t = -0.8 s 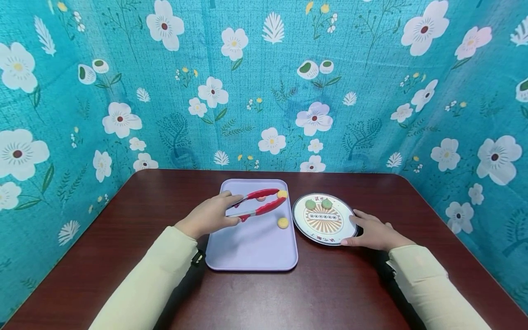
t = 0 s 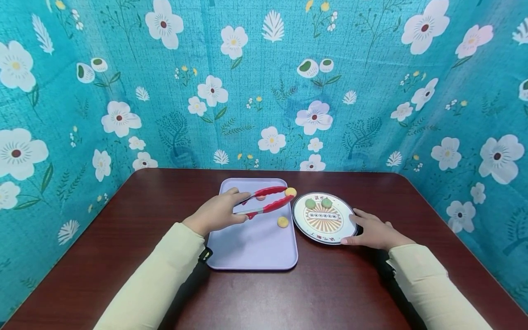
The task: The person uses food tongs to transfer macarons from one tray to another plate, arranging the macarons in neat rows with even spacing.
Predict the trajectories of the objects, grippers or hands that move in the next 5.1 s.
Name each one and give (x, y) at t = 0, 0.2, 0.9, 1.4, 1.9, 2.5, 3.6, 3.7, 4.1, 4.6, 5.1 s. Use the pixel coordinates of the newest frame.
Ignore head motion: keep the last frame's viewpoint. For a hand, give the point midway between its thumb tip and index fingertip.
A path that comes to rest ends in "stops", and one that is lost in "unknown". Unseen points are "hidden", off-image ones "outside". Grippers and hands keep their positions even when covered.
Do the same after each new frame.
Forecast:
red-tipped metal food tongs: (262, 202) (262, 202) (266, 200) (268, 199) (275, 199) (284, 200) (294, 205) (295, 206) (298, 207) stops
yellow macaron: (290, 192) (291, 192) (295, 190) (297, 189) (304, 191) (313, 194) (322, 201) (323, 201) (325, 204) stops
left hand: (254, 208) (255, 208) (258, 207) (260, 206) (268, 206) (276, 205) (289, 210) (290, 210) (293, 212) stops

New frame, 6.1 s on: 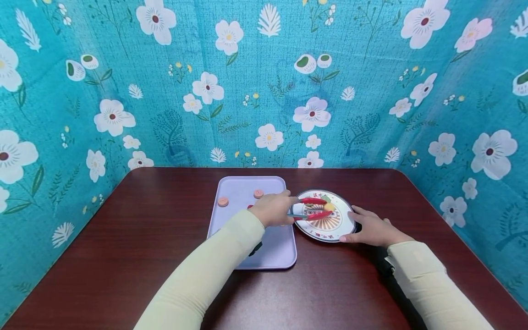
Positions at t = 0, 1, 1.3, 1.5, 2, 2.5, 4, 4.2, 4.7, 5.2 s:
left hand: (301, 213) (303, 214) (303, 214) (304, 214) (304, 215) (305, 214) (300, 209) (298, 209) (294, 210) (290, 209)

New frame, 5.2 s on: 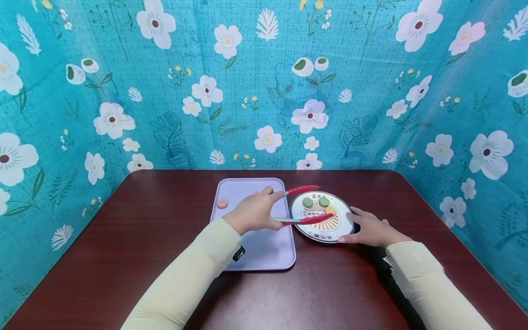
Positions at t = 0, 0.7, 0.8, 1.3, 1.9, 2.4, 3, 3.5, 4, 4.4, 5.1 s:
red-tipped metal food tongs: (295, 206) (282, 204) (281, 204) (267, 203) (258, 206) (251, 210) (248, 216) (249, 220) (250, 223) (251, 226) (253, 226)
left hand: (288, 209) (275, 209) (274, 209) (261, 210) (251, 213) (244, 218) (242, 222) (243, 226) (244, 228) (245, 231) (247, 232)

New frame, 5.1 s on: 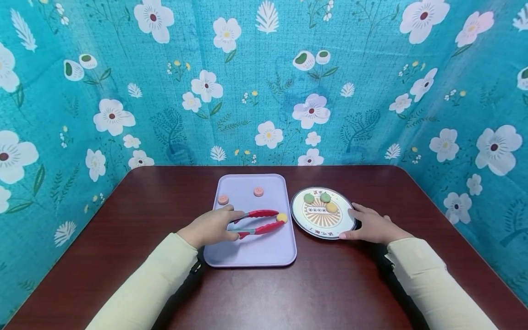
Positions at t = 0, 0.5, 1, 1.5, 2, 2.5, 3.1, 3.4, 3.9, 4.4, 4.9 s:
red-tipped metal food tongs: (253, 223) (254, 221) (252, 218) (253, 216) (255, 212) (259, 210) (264, 208) (266, 208) (270, 207) (274, 207) (277, 208)
yellow macaron: (281, 217) (283, 215) (282, 211) (283, 208) (285, 205) (289, 201) (294, 200) (296, 199) (300, 200) (304, 200) (306, 202)
left hand: (247, 229) (248, 228) (246, 224) (246, 222) (248, 219) (252, 216) (257, 213) (260, 212) (264, 211) (268, 211) (272, 212)

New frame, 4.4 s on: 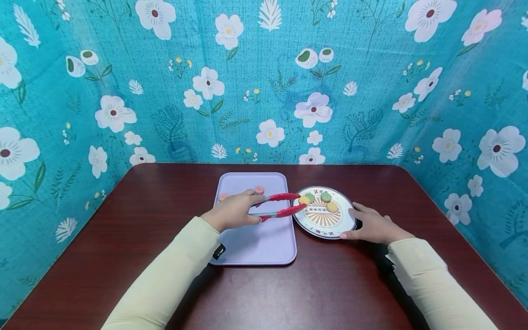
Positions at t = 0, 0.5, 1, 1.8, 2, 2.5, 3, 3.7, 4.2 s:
red-tipped metal food tongs: (275, 206) (278, 207) (280, 207) (282, 207) (282, 207) (284, 208) (286, 209) stops
yellow macaron: (304, 200) (307, 201) (309, 202) (310, 203) (311, 203) (312, 204) stops
left hand: (268, 210) (272, 212) (274, 210) (277, 212) (277, 212) (279, 213) (281, 212) stops

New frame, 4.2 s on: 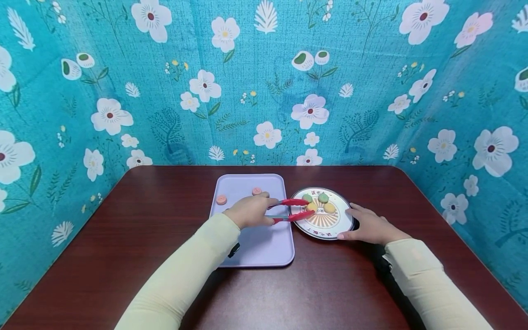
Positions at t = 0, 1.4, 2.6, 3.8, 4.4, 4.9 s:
red-tipped metal food tongs: (286, 210) (287, 210) (284, 208) (270, 202) (260, 201) (253, 202)
left hand: (282, 214) (283, 214) (278, 212) (264, 208) (254, 207) (247, 208)

